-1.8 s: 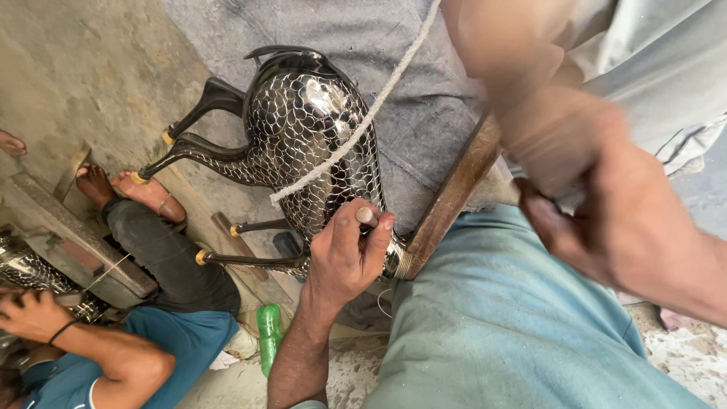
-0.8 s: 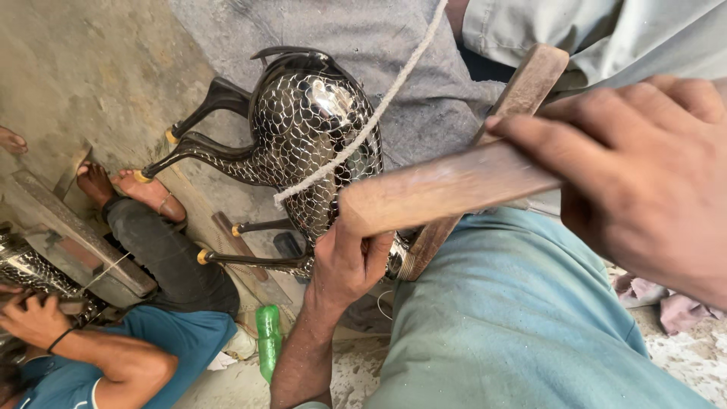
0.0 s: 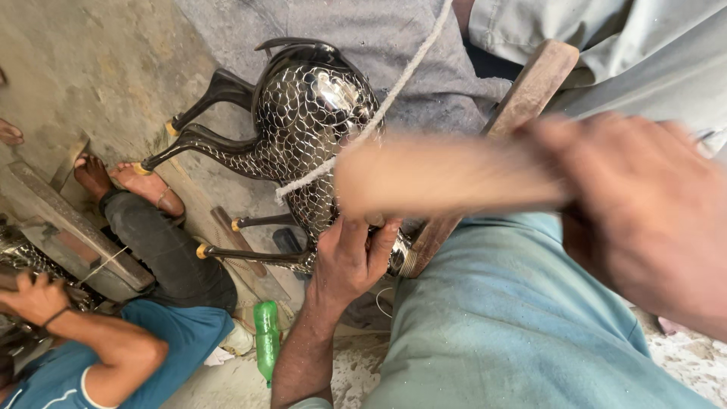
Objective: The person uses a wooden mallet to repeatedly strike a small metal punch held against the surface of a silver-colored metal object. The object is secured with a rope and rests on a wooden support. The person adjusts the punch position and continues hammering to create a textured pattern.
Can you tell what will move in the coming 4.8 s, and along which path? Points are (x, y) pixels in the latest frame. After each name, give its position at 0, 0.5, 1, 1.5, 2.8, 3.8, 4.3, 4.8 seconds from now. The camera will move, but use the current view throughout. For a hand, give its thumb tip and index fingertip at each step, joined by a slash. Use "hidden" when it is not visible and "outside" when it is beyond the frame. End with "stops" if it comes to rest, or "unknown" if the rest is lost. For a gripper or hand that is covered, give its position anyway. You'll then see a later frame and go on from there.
wooden mallet stick: (477, 176) (512, 150) (506, 137) (504, 184) (462, 198) (451, 200) (441, 203) (442, 202)
small metal punch: (375, 220) (395, 207) (394, 203) hidden hidden hidden hidden hidden
left hand: (394, 224)/(378, 203) (409, 215)/(393, 197) (408, 213)/(395, 195) (405, 214)/(395, 193) (385, 250)/(380, 238) (391, 243)/(373, 229) (391, 239)/(368, 221) (396, 242)/(377, 226)
right hand: (576, 201)/(541, 132) (602, 183)/(574, 119) (591, 168)/(549, 120) (591, 196)/(560, 126) (502, 176)/(451, 125) (513, 179)/(466, 125) (512, 179)/(451, 117) (518, 186)/(467, 126)

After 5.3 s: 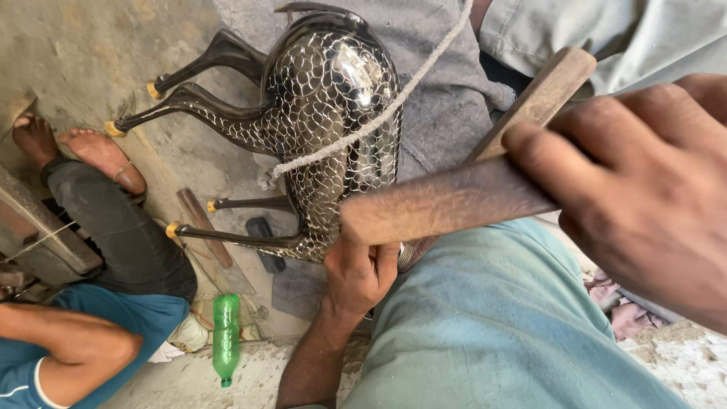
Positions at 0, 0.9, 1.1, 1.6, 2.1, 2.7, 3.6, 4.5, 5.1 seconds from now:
wooden mallet stick: (483, 193) (460, 189) (395, 148) (405, 221) (411, 223) (399, 228) (413, 239) (413, 230) (448, 213)
left hand: (396, 239)/(384, 220) (375, 240)/(349, 224) (375, 242)/(365, 234) (379, 243)/(370, 230) (393, 247)/(378, 229) (387, 237)/(374, 218) (382, 238)/(362, 218) (386, 242)/(370, 218) (369, 237)/(353, 225)
right hand: (560, 191)/(520, 130) (551, 168)/(507, 116) (486, 197)/(424, 114) (501, 189)/(434, 120) (524, 207)/(446, 137) (493, 204)/(443, 149) (526, 213)/(480, 155) (514, 211)/(472, 157) (553, 197)/(486, 145)

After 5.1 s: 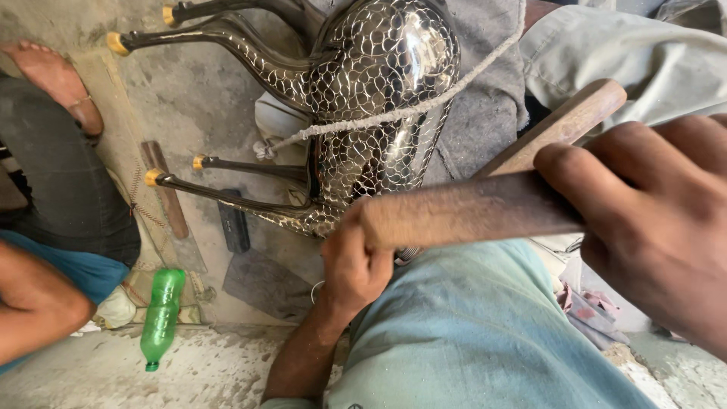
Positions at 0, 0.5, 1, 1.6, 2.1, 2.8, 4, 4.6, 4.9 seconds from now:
wooden mallet stick: (488, 210) (410, 225) (434, 202) (408, 232) (412, 236) (388, 303) (420, 234) (503, 219) (684, 202)
small metal punch: hidden hidden hidden hidden hidden (360, 245) hidden (280, 254) (277, 254)
left hand: (384, 224)/(371, 210) (387, 236)/(370, 220) (389, 239)/(377, 223) (390, 243)/(385, 230) (390, 241)/(386, 232) (384, 242)/(380, 234) (380, 245)/(377, 233) (306, 252)/(285, 237) (298, 246)/(278, 230)
right hand: (595, 211)/(552, 149) (526, 201)/(475, 111) (525, 190)/(459, 125) (511, 197)/(455, 132) (498, 215)/(467, 147) (525, 237)/(480, 170) (525, 227)/(477, 168) (595, 219)/(579, 180) (658, 189)/(670, 178)

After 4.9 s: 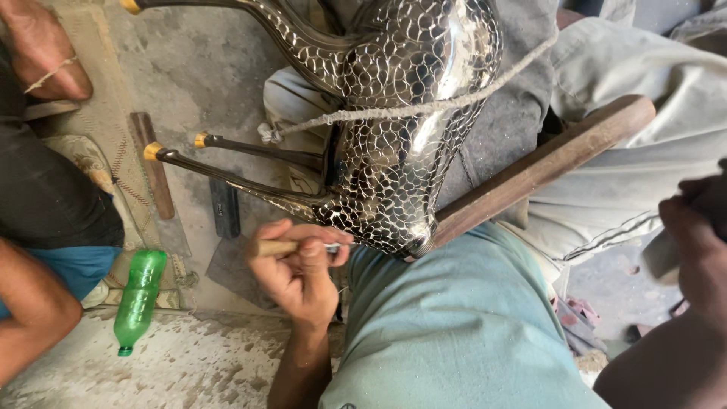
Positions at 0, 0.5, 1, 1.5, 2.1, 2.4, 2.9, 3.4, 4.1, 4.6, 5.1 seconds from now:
wooden mallet stick: (695, 222) (643, 159) (511, 218) (561, 197) outside outside outside outside (563, 93) (582, 40) (477, 133)
small metal punch: (291, 248) (400, 220) (362, 209) (322, 196) (252, 188) (258, 187) (335, 129) (396, 91) (412, 122) (422, 143) hidden
left hand: (314, 240)/(293, 222) (425, 230)/(406, 210) (412, 232)/(404, 206) (340, 203)/(332, 185) (267, 189)/(247, 166) (300, 188)/(255, 166) (381, 152)/(348, 113) (424, 129)/(399, 87) (414, 142)/(467, 94) (435, 166)/(426, 129) (433, 169)/(433, 148)
right hand: (670, 206)/(683, 197) (617, 208)/(666, 156) (589, 217)/(584, 151) (628, 216)/(635, 167) (706, 123)/(711, 118) (708, 127)/(706, 121) outside (654, 64)/outside (598, 153)/(652, 89) (563, 179)/(605, 135) (585, 163)/(615, 106)

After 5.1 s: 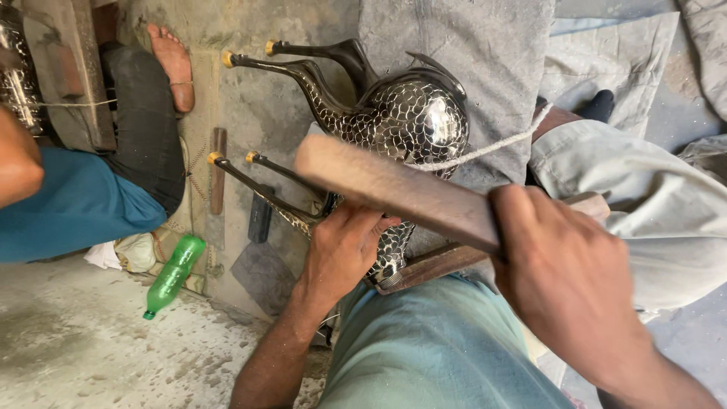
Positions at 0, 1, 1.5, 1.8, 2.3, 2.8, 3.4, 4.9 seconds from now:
wooden mallet stick: (415, 199) (411, 200) (426, 186) (422, 203) (423, 205) (455, 202) (604, 165) (431, 188)
small metal punch: hidden hidden hidden hidden hidden (396, 212) (334, 170) hidden
left hand: (389, 219)/(390, 203) (387, 226)/(391, 214) (384, 229)/(390, 220) (384, 228)/(395, 214) (383, 226)/(398, 210) (383, 219)/(389, 202) (354, 188)/(349, 163) (386, 220)/(388, 193)
right hand: (495, 239)/(513, 200) (502, 248)/(514, 203) (504, 252)/(518, 214) (502, 262)/(518, 209) (503, 255)/(520, 215) (516, 262)/(542, 221) (554, 253)/(558, 255) (489, 236)/(514, 201)

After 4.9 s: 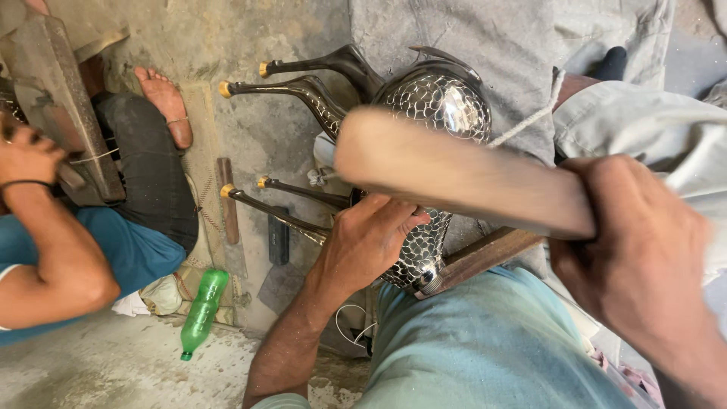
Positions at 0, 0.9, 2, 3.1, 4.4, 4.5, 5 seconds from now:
wooden mallet stick: (471, 180) (494, 177) (553, 67) (543, 157) (610, 78) (610, 80) (430, 86)
small metal punch: hidden hidden hidden (292, 258) (302, 209) (312, 198) (347, 190)
patterned metal deer figure: (426, 114) (426, 114) (452, 146) (403, 193) (356, 188) stops
left hand: (424, 221)/(424, 193) (408, 202)/(401, 179) (392, 186)/(401, 171) (301, 267)/(310, 255) (324, 224)/(312, 213) (333, 217)/(321, 211) (356, 219)/(347, 204)
right hand: (547, 219)/(571, 177) (553, 225)/(575, 189) (508, 110)/(502, 89) (502, 246)/(521, 218) (568, 175)/(596, 156) (565, 162)/(583, 148) (484, 146)/(482, 83)

